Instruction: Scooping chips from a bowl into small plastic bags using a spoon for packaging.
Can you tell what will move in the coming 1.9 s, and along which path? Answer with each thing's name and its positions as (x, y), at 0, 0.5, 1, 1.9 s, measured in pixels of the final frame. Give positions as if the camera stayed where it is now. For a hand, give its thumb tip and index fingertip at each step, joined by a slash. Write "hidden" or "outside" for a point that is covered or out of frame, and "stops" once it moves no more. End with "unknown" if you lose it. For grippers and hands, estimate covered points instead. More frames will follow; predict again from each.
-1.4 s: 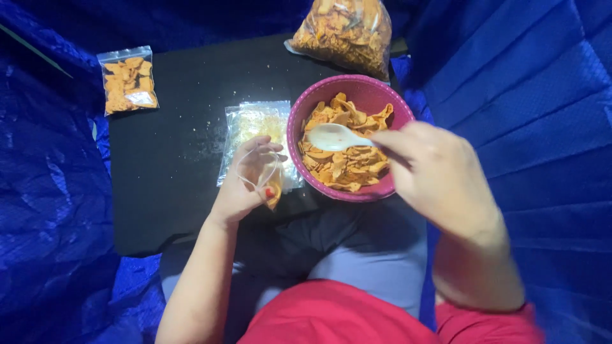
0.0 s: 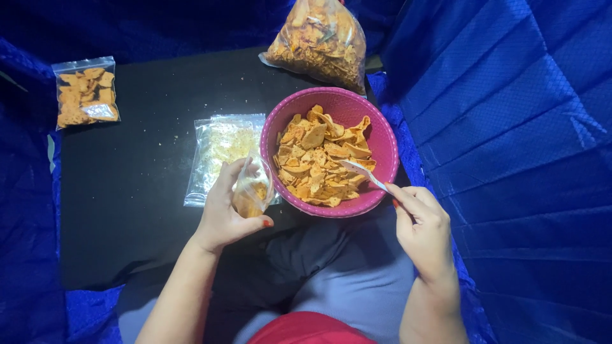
white plastic spoon: (364, 173) (386, 171) (356, 170) (353, 174)
right hand: (399, 202)/(385, 187) (423, 187)/(411, 182) (382, 174)/(374, 175) (388, 187)/(376, 181)

